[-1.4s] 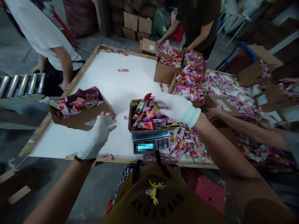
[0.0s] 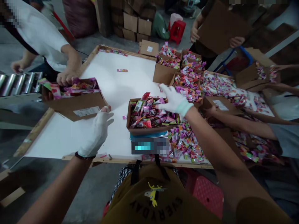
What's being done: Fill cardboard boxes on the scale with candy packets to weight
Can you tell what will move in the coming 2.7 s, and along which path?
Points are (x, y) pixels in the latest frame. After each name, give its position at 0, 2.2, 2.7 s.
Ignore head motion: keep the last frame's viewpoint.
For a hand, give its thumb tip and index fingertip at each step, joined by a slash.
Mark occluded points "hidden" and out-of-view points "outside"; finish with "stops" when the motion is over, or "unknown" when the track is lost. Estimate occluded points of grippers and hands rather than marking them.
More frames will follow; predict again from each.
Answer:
left hand: (105, 109)/(110, 109) (110, 109)/(115, 109) (115, 106)/(120, 107)
right hand: (156, 108)/(158, 87) (195, 118)/(193, 106) (142, 118)/(138, 121)

